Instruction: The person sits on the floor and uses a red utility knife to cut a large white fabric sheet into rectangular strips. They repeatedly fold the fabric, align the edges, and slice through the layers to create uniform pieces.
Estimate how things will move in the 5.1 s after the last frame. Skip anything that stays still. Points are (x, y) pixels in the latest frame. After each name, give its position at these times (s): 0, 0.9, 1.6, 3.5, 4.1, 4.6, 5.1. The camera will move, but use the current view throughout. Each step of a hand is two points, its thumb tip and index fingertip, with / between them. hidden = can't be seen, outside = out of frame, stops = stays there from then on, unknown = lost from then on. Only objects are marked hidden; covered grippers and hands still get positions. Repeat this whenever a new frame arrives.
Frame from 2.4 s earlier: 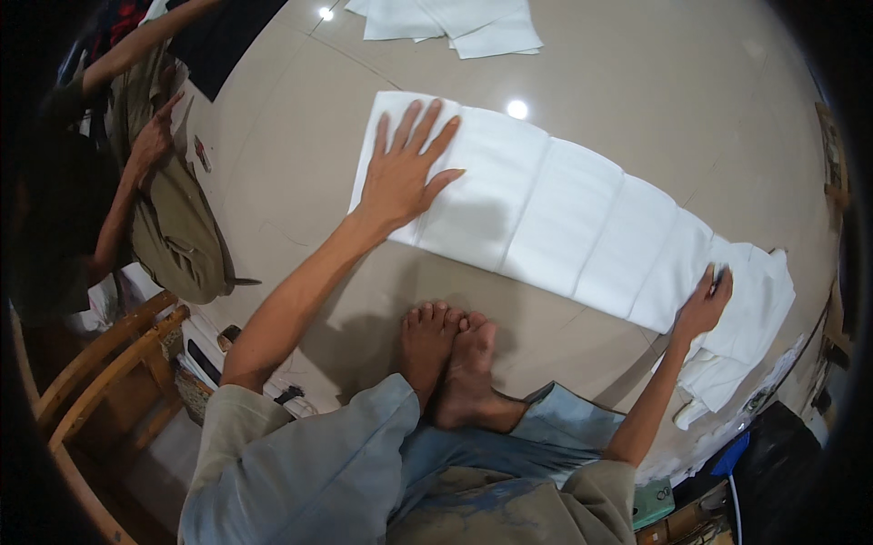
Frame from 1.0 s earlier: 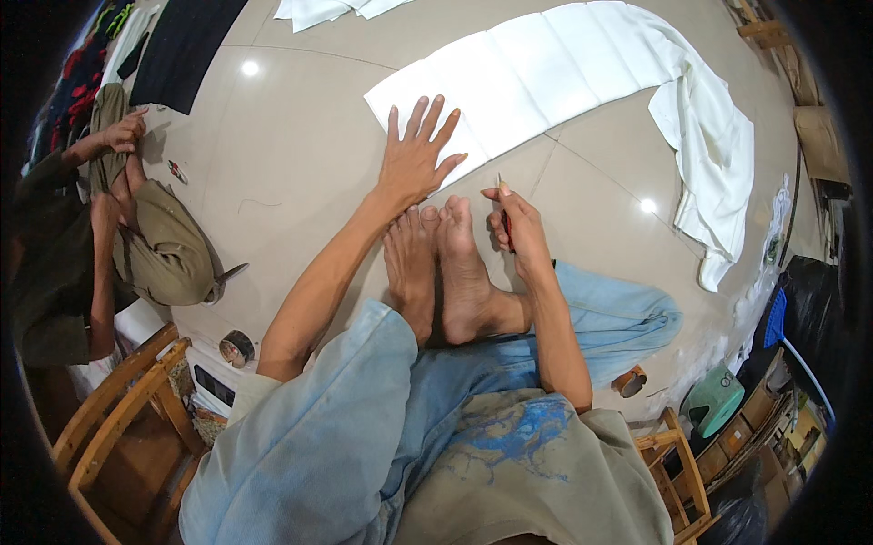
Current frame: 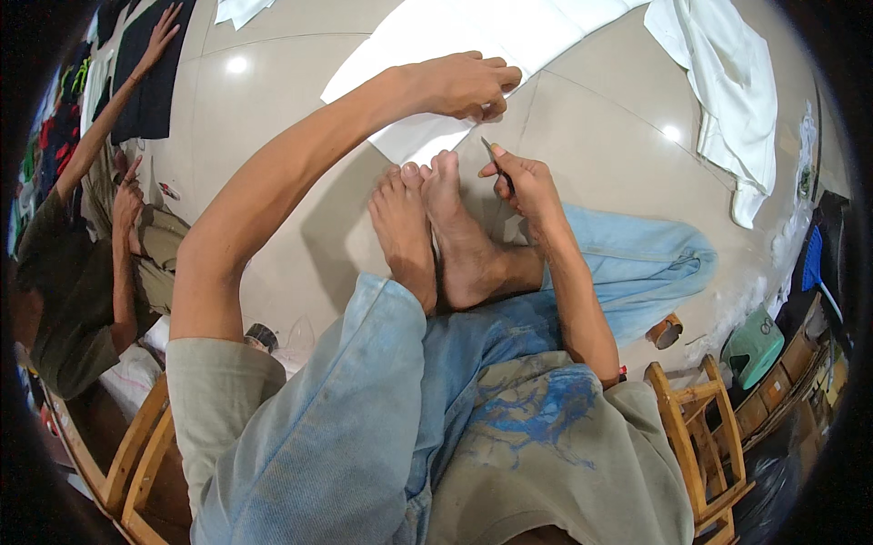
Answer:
long white fabric strip: (525, 20) (514, 39) (518, 41) outside outside outside (519, 6)
red and black thread snips: (498, 163) (485, 144) (484, 143) (548, 96) (542, 93) (543, 105) (601, 140)
left hand: (476, 114)/(482, 116) (484, 111)/(479, 108) (483, 110)/(480, 108) (532, 57)/(540, 56) (534, 48)/(543, 55) (539, 52)/(545, 57) (456, 68)/(443, 22)
right hand: (497, 146)/(488, 176) (486, 137)/(486, 167) (485, 137)/(488, 166) (551, 88)/(547, 121) (545, 88)/(544, 121) (548, 98)/(547, 130) (607, 123)/(581, 138)

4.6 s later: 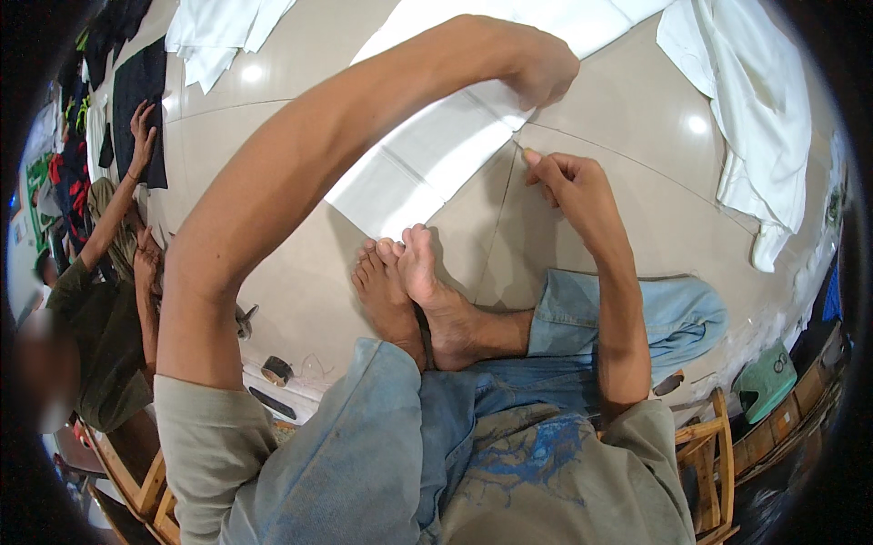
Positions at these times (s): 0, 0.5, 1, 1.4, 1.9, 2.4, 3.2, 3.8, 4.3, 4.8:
long white fabric strip: (539, 16) (493, 35) (491, 78) (540, 46) (566, 33) outside (532, 28) (524, 40) (521, 37) (527, 48)
red and black thread snips: (529, 161) (597, 203) (635, 194) (751, 55) (764, 33) hidden hidden hidden hidden hidden
left hand: (522, 95)/(531, 98) (426, 123)/(405, 69) (391, 161)/(393, 118) (463, 113)/(465, 62) (460, 119)/(461, 67) (452, 110)/(447, 59) (447, 119)/(444, 68) (465, 121)/(455, 57) (468, 115)/(449, 55) (466, 117)/(457, 55)
right hand: (533, 155)/(535, 188) (604, 183)/(574, 197) (634, 180)/(608, 194) (723, 20)/(727, 46) (735, 6)/(761, 31) unknown

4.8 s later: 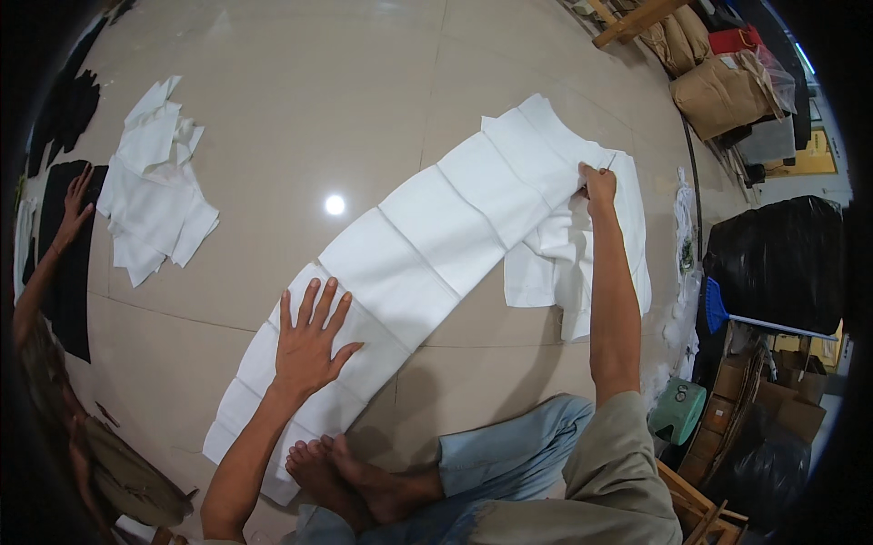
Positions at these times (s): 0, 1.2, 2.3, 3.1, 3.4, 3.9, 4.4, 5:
long white fabric strip: (396, 270) (392, 250) (364, 300) (328, 383) (338, 376) stops
red and black thread snips: (608, 166) (618, 109) (519, 179) (422, 427) (416, 426) (391, 418) (384, 404) (382, 403)
left hand: (357, 344)/(346, 295) (355, 324)/(330, 280) (353, 318)/(334, 272) (375, 375)/(392, 376) (372, 378)/(381, 376) (366, 381)/(372, 377) stops
right hand: (584, 159)/(592, 165) (590, 106)/(595, 113) (512, 175)/(526, 158) (429, 418)/(407, 425) (420, 417)/(399, 424) (394, 416)/(388, 430) (386, 403)/(387, 418) (383, 401)/(387, 418)

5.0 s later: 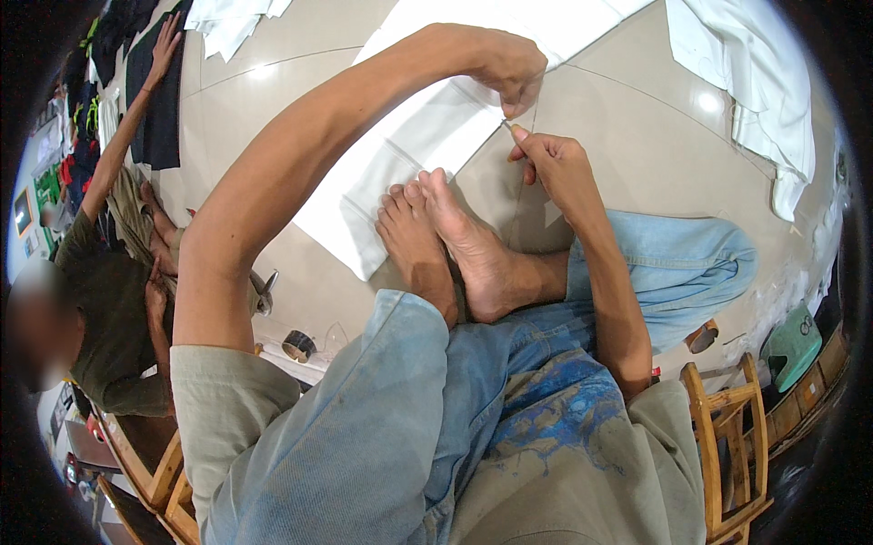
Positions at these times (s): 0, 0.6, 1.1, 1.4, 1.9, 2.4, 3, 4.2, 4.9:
long white fabric strip: (457, 93) (457, 89) (493, 46) (499, 41) (497, 42) (498, 44) (525, 17) (547, 11) (546, 14)
red and black thread snips: (516, 138) (527, 157) (588, 115) (589, 87) (582, 81) (582, 80) (647, 64) (644, 40) (643, 41)
left hand: (502, 107)/(505, 109) (513, 105)/(517, 107) (557, 46)/(571, 56) (556, 44)/(560, 47) (562, 39)/(570, 50) (565, 38)/(580, 54) (607, 0)/(629, 26) outside/(598, 4) outside/(591, 2)
right hand: (517, 130)/(518, 165) (530, 146)/(530, 176) (591, 101)/(576, 130) (592, 80)/(590, 118) (585, 72)/(585, 112) (585, 72)/(586, 112) (651, 54)/(641, 89) (644, 30)/(645, 65) (643, 31)/(648, 70)

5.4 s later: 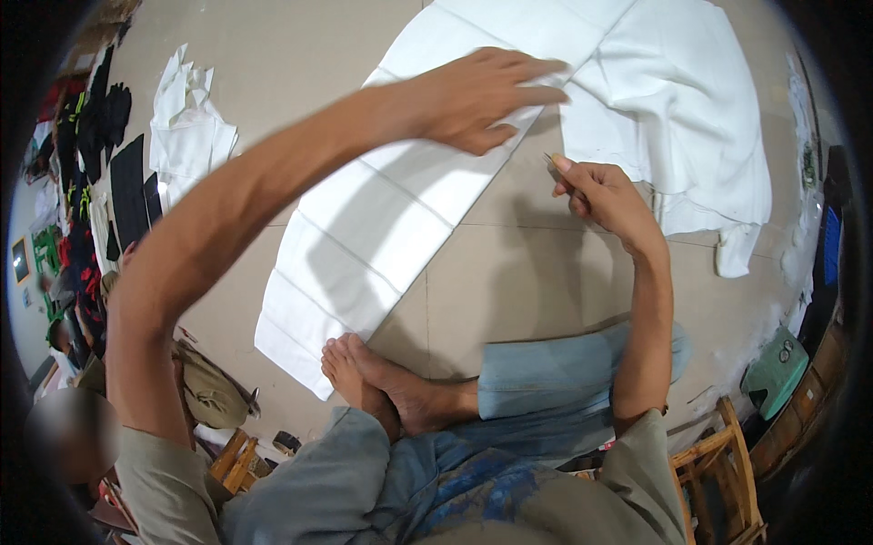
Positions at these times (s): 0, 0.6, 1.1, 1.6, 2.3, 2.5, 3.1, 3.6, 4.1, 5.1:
long white fabric strip: (416, 184) (363, 198) (343, 279) (372, 246) (367, 255) (367, 256) (369, 256) (369, 219) stops
red and black thread snips: (559, 170) (590, 226) (489, 289) (453, 283) (442, 262) (440, 262) (443, 260) (501, 197) (501, 184) (518, 182)
left hand: (506, 124)/(545, 100) (370, 269)/(339, 226) (352, 275)/(394, 261) (431, 219)/(443, 214) (446, 212)/(445, 212) (445, 211)/(444, 211) (444, 213)/(445, 214) (471, 138)/(492, 144) (481, 136)/(493, 143) (509, 117)/(531, 122)
right hand: (558, 157)/(567, 201) (602, 170)/(579, 195) (498, 235)/(495, 261) (462, 253)/(469, 278) (457, 247)/(467, 274) (453, 243)/(464, 270) (457, 247)/(471, 273) (508, 175)/(512, 210) (503, 169)/(512, 204) (521, 172)/(531, 207)

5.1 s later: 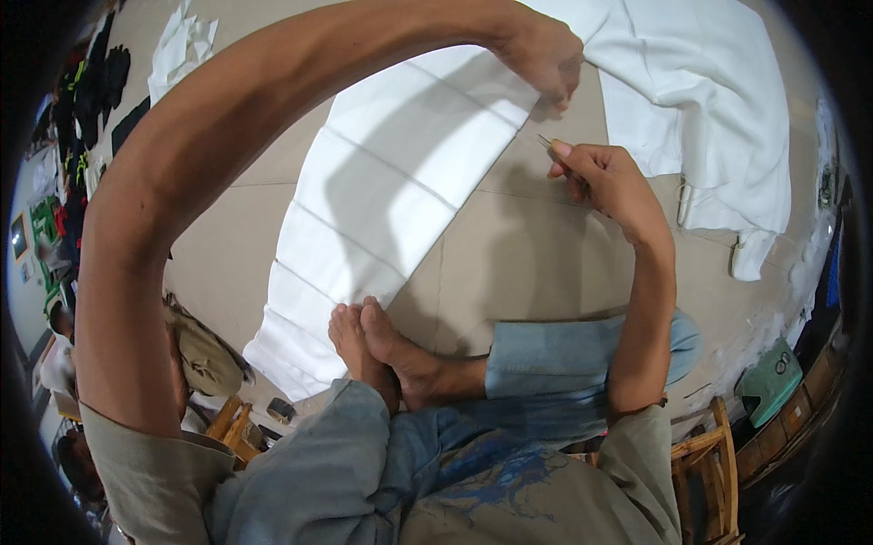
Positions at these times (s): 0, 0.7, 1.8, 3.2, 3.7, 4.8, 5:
long white fabric strip: (389, 177) (411, 135) (412, 144) (334, 260) (355, 195) (375, 122) (387, 114)
red and black thread snips: (558, 154) (601, 114) (607, 89) (619, 214) stops
left hand: (546, 85)/(566, 94) (580, 38)/(576, 37) (586, 40)/(582, 35) (400, 328)/(388, 304) (311, 299)/(315, 259) (417, 274)/(425, 247) (436, 259)/(443, 227)
right hand: (556, 144)/(560, 181) (601, 89)/(587, 125) (597, 58)/(597, 101) (370, 265)/(385, 204) (445, 9)/outside (491, 281)/(494, 266) (485, 272)/(486, 259)

